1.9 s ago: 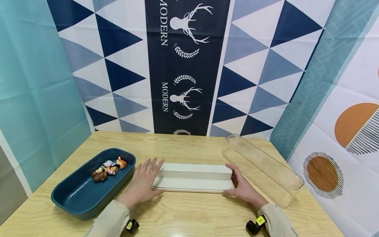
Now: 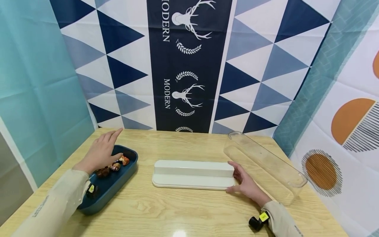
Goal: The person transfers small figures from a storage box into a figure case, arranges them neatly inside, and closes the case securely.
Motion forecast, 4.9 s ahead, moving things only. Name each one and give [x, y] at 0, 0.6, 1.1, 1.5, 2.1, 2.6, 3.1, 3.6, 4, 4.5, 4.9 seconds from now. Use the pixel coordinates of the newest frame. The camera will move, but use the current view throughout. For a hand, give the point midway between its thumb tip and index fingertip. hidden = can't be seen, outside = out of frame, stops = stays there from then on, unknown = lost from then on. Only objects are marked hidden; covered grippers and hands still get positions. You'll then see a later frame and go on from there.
orange striped tiger figurine: [124, 160] [124, 160] [124, 160] [124, 160] [124, 160] [126, 160] [128, 164] [127, 163] [127, 160] [130, 155] [140, 154]
left hand: [128, 142] [125, 149] [127, 157] [127, 158] [129, 159] [130, 158] [134, 160] [134, 159] [132, 155] [137, 148] [147, 147]

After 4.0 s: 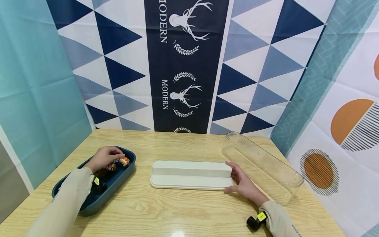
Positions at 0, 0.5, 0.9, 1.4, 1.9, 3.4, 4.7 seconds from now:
orange striped tiger figurine: [124, 161] [128, 155] [138, 154] [156, 157] [178, 165] [219, 178] [221, 177]
left hand: [130, 156] [135, 148] [145, 147] [164, 150] [187, 158] [230, 176] [227, 172]

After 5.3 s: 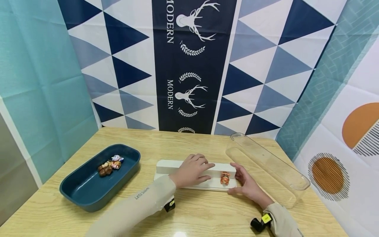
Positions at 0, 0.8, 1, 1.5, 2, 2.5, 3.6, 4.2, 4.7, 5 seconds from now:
white and purple figurine: [117, 158] [117, 158] [117, 158] [117, 158] [117, 158] hidden hidden [121, 153] [126, 143] [134, 138]
left hand: [219, 171] [188, 155] [179, 150] [153, 134] [135, 137] [129, 150] [127, 157] [127, 153] [135, 144] [142, 139]

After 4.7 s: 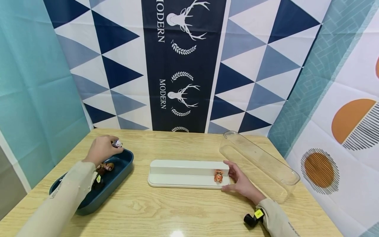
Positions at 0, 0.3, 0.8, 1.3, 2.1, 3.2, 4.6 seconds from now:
white and purple figurine: [118, 144] [126, 138] [140, 138] [166, 152] [192, 168] [202, 177] [205, 175]
left hand: [127, 145] [135, 139] [148, 138] [174, 152] [201, 169] [211, 179] [212, 175]

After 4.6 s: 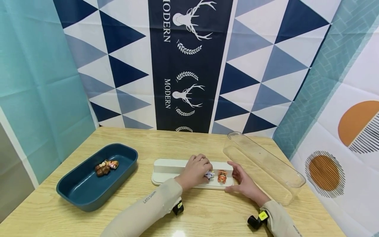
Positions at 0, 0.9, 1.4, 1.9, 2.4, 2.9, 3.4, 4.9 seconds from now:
tan and red figurine: [113, 165] [113, 165] [113, 165] [113, 165] [113, 165] hidden hidden [123, 151]
left hand: [216, 176] [195, 173] [171, 163] [146, 150] [128, 148] [125, 158] [124, 164] [130, 153]

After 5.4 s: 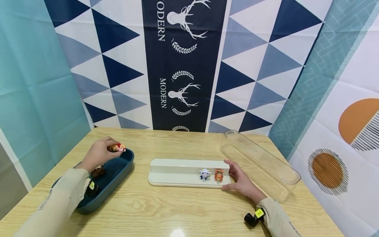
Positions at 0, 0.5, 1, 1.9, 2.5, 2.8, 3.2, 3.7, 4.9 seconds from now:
tan and red figurine: [117, 147] [119, 141] [127, 139] [153, 145] [171, 155] [180, 164] [190, 175] stops
left hand: [127, 148] [129, 140] [137, 138] [162, 143] [180, 155] [189, 165] [199, 176] [201, 178] [200, 172]

